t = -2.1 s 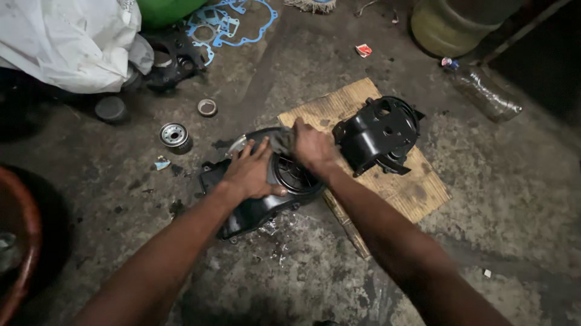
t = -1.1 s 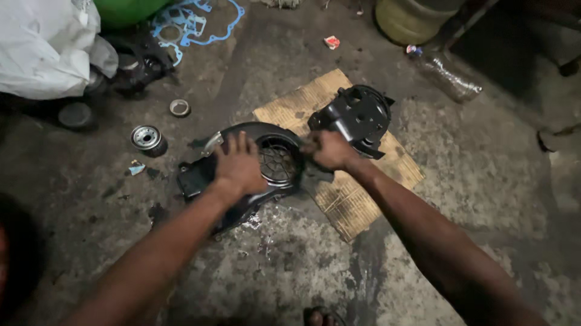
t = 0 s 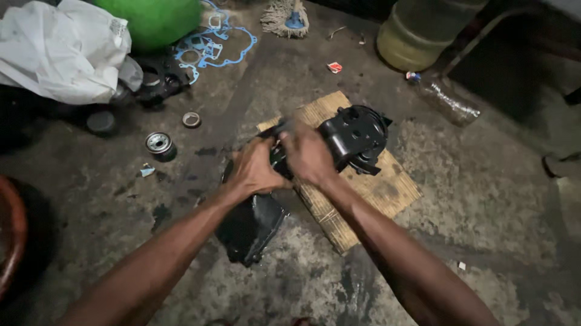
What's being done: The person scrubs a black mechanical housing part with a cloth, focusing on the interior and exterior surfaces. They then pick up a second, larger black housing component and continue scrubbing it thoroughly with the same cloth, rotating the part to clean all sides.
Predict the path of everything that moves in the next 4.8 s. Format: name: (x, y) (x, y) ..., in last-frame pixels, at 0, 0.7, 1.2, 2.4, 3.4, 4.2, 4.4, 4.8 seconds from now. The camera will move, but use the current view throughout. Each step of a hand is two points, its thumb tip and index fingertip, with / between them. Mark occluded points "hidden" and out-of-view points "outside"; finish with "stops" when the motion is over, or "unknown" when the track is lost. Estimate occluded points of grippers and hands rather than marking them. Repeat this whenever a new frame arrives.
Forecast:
large black fan housing cover: (254, 201) (242, 194) (240, 196) (236, 147) (243, 143) (247, 134) (246, 138) (246, 141)
grey cloth rag: (287, 129) (261, 127) (256, 127) (259, 79) (276, 92) (309, 71) (298, 102) (277, 104)
left hand: (286, 177)/(273, 144) (272, 174)/(262, 133) (264, 173)/(254, 135) (238, 164)/(229, 114) (245, 156)/(234, 113) (235, 152)/(232, 114) (235, 154)/(233, 116) (236, 157)/(238, 120)
right hand: (282, 138)/(289, 125) (267, 129)/(274, 101) (261, 147)/(260, 115) (263, 85)/(267, 75) (272, 73)/(274, 69) (307, 53)/(309, 53) (300, 78)/(303, 90) (276, 94)/(277, 82)

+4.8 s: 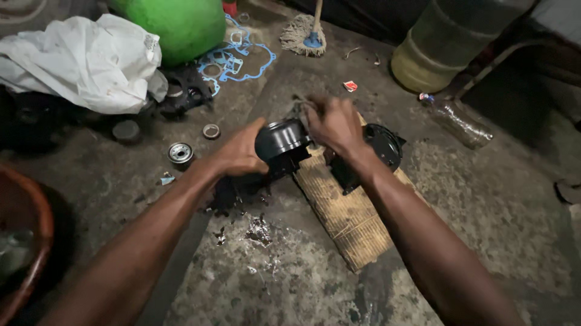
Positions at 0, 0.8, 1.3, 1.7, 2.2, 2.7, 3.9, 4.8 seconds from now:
large black fan housing cover: (274, 152) (266, 154) (267, 154) (269, 155) (273, 176) (278, 162) (272, 170) (285, 171)
grey cloth rag: (307, 118) (297, 133) (300, 131) (300, 122) (311, 129) (325, 159) (307, 167) (266, 123)
left hand: (265, 167)/(267, 132) (253, 172)/(257, 131) (251, 170)/(256, 129) (252, 175)/(253, 128) (258, 187)/(267, 154) (258, 172)/(273, 134) (264, 173)/(254, 95) (281, 175)/(276, 152)
right hand: (307, 108)/(308, 97) (301, 117)/(298, 105) (316, 108)/(313, 100) (293, 110)/(289, 111) (256, 135)/(256, 133) (311, 137)/(292, 128) (291, 152)/(277, 144) (262, 86)/(261, 78)

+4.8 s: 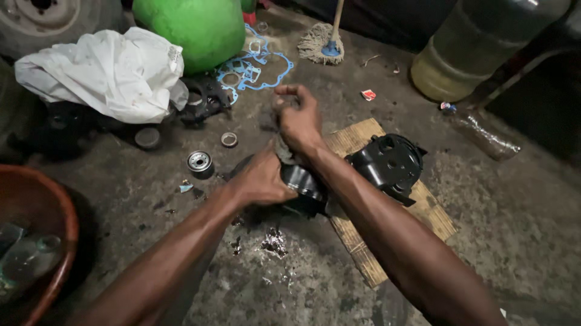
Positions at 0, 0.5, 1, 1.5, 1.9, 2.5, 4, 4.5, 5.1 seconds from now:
large black fan housing cover: (300, 186) (293, 179) (283, 183) (298, 194) (291, 217) (259, 181) (266, 174) (271, 169) (285, 174)
grey cloth rag: (281, 136) (275, 126) (276, 135) (314, 123) (316, 145) (294, 171) (294, 185) (336, 119) (301, 143)
left hand: (295, 190)/(291, 166) (286, 185)/(260, 122) (273, 183)/(275, 116) (264, 165)/(274, 160) (277, 165)/(285, 160) (261, 133)/(265, 128) (278, 115)/(259, 122) (279, 102)/(255, 118) (296, 104)/(268, 98)
right hand: (279, 100)/(278, 92) (265, 99)/(265, 112) (285, 101)/(279, 103) (319, 99)/(314, 100) (314, 127)/(315, 120) (293, 170)/(303, 142) (293, 177)/(287, 162) (326, 130)/(330, 105) (309, 150)/(312, 126)

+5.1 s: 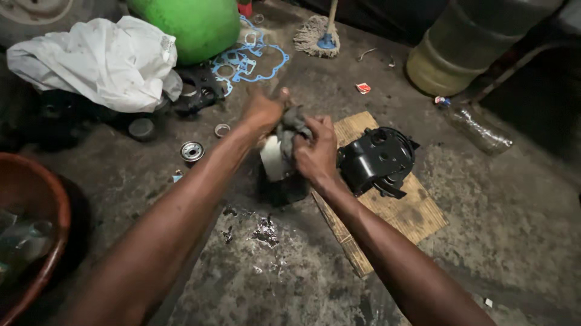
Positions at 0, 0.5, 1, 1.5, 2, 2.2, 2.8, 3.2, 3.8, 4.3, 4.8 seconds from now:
large black fan housing cover: (278, 163) (297, 147) (289, 164) (277, 160) (276, 146) (280, 165) (286, 161) (292, 158) (282, 162) (268, 153) (274, 144)
grey cloth rag: (292, 131) (302, 173) (303, 129) (286, 149) (284, 157) (291, 150) (304, 116) (308, 118) (300, 118) (283, 181) (301, 165)
left hand: (288, 92)/(260, 87) (296, 82)/(267, 79) (297, 82)/(283, 86) (275, 85)/(260, 83) (272, 78)/(259, 81) (283, 81)/(273, 85) (309, 96)/(304, 89) (305, 102)/(310, 92) (299, 106)/(304, 95) (264, 102)/(276, 81) (256, 94)/(270, 76)
right hand: (301, 138)/(304, 114) (311, 194)/(305, 173) (314, 135)/(316, 120) (299, 142)/(304, 128) (296, 153)/(298, 144) (302, 136)/(304, 128) (309, 111)/(310, 101) (304, 102)/(298, 110) (298, 114)/(292, 117) (299, 182)/(288, 155) (313, 151)/(307, 130)

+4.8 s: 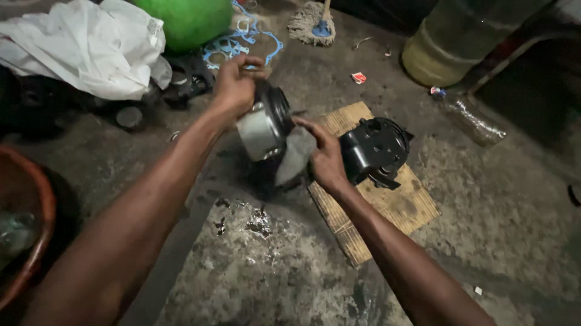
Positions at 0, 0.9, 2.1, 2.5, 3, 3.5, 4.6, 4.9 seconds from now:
large black fan housing cover: (268, 134) (242, 152) (235, 148) (226, 157) (237, 165) (245, 131) (275, 161) (248, 182)
grey cloth rag: (295, 156) (250, 171) (260, 167) (222, 154) (278, 148) (256, 137) (301, 114) (266, 155)
left hand: (249, 83)/(263, 65) (217, 82)/(227, 82) (195, 97)/(203, 90) (194, 95)/(203, 86) (207, 82)/(215, 81) (236, 73)/(239, 72) (274, 102)/(283, 108) (257, 113)/(261, 125)
right hand: (306, 141)/(301, 120) (271, 192)/(254, 176) (268, 172)/(258, 140) (232, 155)/(216, 123) (279, 143)/(276, 127) (256, 142)/(265, 113) (314, 101)/(305, 104) (281, 153)/(284, 147)

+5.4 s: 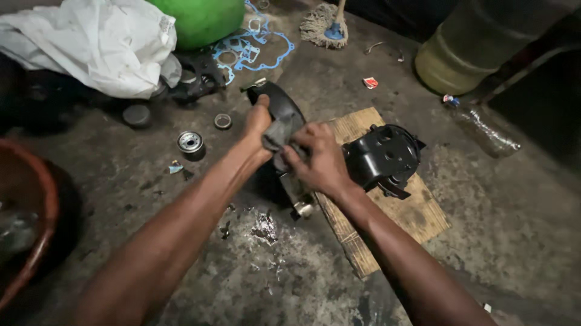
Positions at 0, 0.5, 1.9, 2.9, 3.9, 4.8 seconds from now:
large black fan housing cover: (280, 152) (276, 163) (273, 164) (279, 164) (272, 168) (280, 162)
grey cloth rag: (280, 134) (273, 155) (303, 158) (306, 153) (300, 166) (359, 114)
left hand: (265, 94)/(283, 104) (264, 106)/(294, 127) (292, 182)/(284, 108) (279, 159)/(285, 113) (281, 164)/(292, 118) (289, 172)/(295, 120)
right hand: (287, 150)/(292, 138) (284, 153)/(270, 128) (315, 145)/(319, 132) (326, 157)/(318, 133) (319, 175)/(320, 157) (367, 117)/(364, 104)

